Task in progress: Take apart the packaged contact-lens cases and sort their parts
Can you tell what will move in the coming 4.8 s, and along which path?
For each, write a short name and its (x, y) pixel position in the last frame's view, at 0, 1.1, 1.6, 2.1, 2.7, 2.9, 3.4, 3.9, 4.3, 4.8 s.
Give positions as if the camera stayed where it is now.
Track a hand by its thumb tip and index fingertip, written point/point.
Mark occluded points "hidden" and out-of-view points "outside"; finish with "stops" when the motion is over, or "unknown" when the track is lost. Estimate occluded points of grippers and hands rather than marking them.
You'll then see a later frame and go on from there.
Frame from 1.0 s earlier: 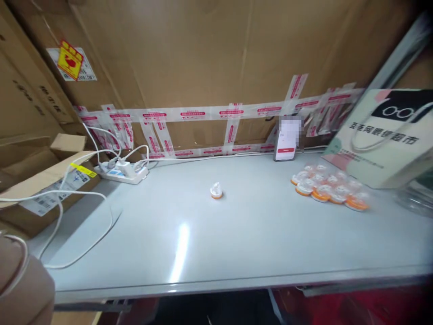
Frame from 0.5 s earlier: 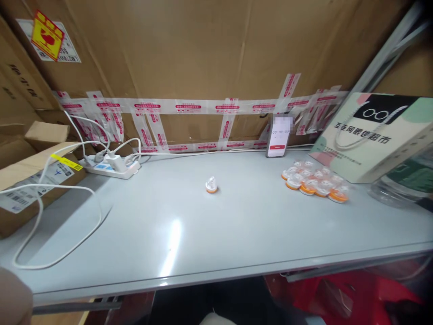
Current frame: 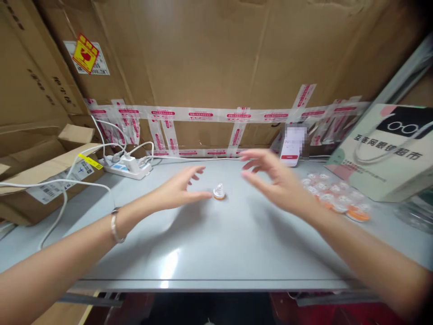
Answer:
orange round lens-case base: (219, 197) (219, 166) (220, 190) hidden hidden hidden hidden hidden hidden hidden
clear plastic cap: (219, 188) (220, 146) (221, 177) (221, 184) (219, 186) stops
white round insert plate: (219, 193) (217, 159) (218, 185) (218, 189) (217, 193) (216, 193) hidden hidden hidden (218, 196)
left hand: (211, 194)/(209, 168) (224, 161)/(220, 157) unknown

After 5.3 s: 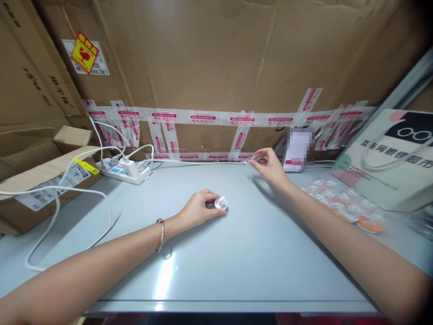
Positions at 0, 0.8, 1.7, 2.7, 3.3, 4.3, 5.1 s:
clear plastic cap: (255, 158) (250, 167) stops
small white lens basket: (221, 200) (221, 199) (226, 191) (226, 185) (226, 197) (227, 204) (220, 200)
left hand: (226, 213)/(226, 205) (226, 212)/(227, 204) (227, 214)/(225, 209) (226, 192)/(228, 181) (226, 205)/(230, 193) (223, 206)/(230, 203) (221, 205)/(222, 200)
right hand: (249, 163)/(254, 156) (228, 191)/(226, 186) (224, 193)/(225, 193) (231, 186)/(225, 188) (233, 200)/(227, 198) (228, 203)/(221, 201) (225, 206)/(215, 198)

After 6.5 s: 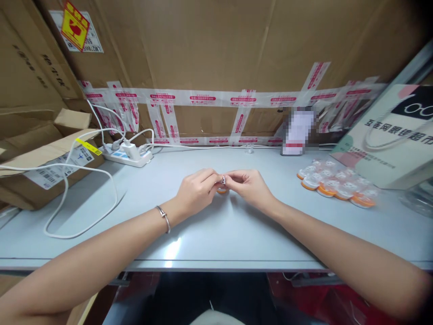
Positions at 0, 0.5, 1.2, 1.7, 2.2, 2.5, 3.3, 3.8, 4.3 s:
small white lens basket: (223, 181) (223, 180) (221, 179) (238, 162) (247, 163) hidden hidden (249, 166) (249, 166)
left hand: (219, 182)/(223, 182) (218, 183)/(221, 181) (218, 181)/(224, 178) (217, 176)/(220, 169) (216, 176)/(220, 169) (216, 176)/(220, 165) (215, 169)/(218, 166) (217, 177)/(224, 170) (213, 175)/(218, 175)
right hand: (223, 179)/(216, 180) (221, 179)/(217, 181) (223, 173)/(220, 177) (240, 162)/(239, 162) (250, 164)/(247, 165) (250, 165)/(242, 163) (241, 165)/(238, 164) (220, 177)/(218, 174) (222, 176)/(218, 172)

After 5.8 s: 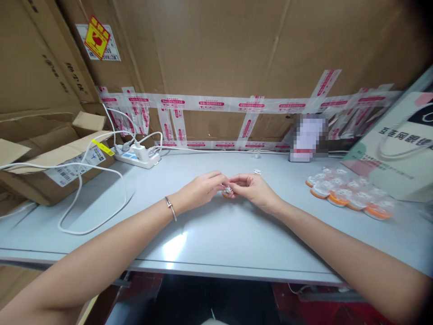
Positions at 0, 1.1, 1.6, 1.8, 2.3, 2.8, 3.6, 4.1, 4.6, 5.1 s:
white round insert plate: (228, 190) (228, 190) (228, 190) (228, 190) (229, 189) (228, 191) (226, 173) stops
small white lens basket: (229, 190) (253, 174) stops
white lens-holder stem: (225, 187) (249, 166) (285, 173) stops
left hand: (223, 186)/(229, 189) (226, 181)/(224, 174) (226, 180)/(226, 178) (225, 179)/(226, 179) (228, 190)/(227, 182) (231, 200)/(226, 191) (223, 203)/(224, 192) (222, 201)/(223, 191) (221, 194)/(224, 194) (218, 194)/(221, 199)
right hand: (225, 185)/(223, 184) (250, 161)/(245, 160) (286, 170)/(280, 169) (282, 170)/(281, 168) (272, 165)/(275, 164) (225, 198)/(226, 192) (225, 175)/(225, 172) (232, 174)/(230, 169) (222, 200)/(220, 192) (219, 201)/(224, 197)

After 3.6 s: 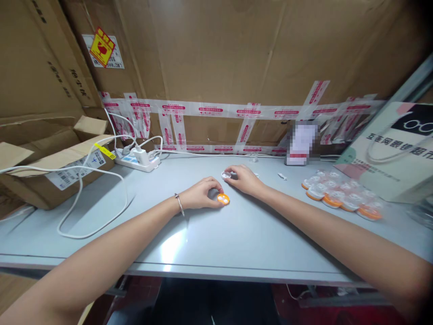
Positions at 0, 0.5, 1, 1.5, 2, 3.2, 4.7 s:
tiny white gear: (222, 199) (222, 196) (225, 195) hidden hidden (190, 180) (190, 181)
left hand: (224, 205)/(224, 195) (222, 203)/(224, 193) (222, 196)/(224, 196) (219, 197)/(221, 201) (219, 197)/(218, 200) (190, 179)/(195, 177) (218, 198)/(217, 199)
right hand: (225, 178)/(225, 175) (232, 177)/(230, 172) (222, 202)/(221, 195) (220, 204)/(225, 199) (221, 204)/(223, 199) (223, 203)/(222, 191) (223, 202)/(223, 198)

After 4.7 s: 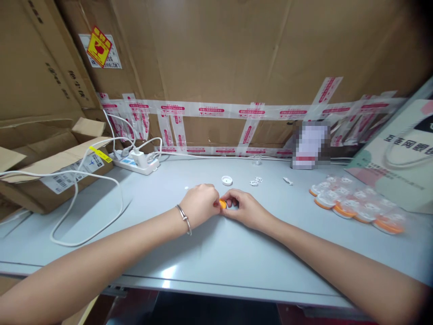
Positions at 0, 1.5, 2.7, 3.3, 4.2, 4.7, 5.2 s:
orange round lens-case base: (223, 204) (223, 206) (223, 205) (222, 205) (221, 201) (231, 185) (230, 180)
left hand: (216, 206)/(216, 207) (221, 204)/(222, 207) (219, 202)/(218, 206) (220, 202)/(220, 204) (167, 179)/(167, 182) (177, 179)/(176, 180) (216, 201)/(218, 204)
right hand: (221, 211)/(221, 206) (219, 214)/(225, 208) (219, 211)/(222, 207) (219, 211)/(222, 206) (220, 207)/(220, 199) (227, 190)/(229, 184) (229, 184)/(229, 178)

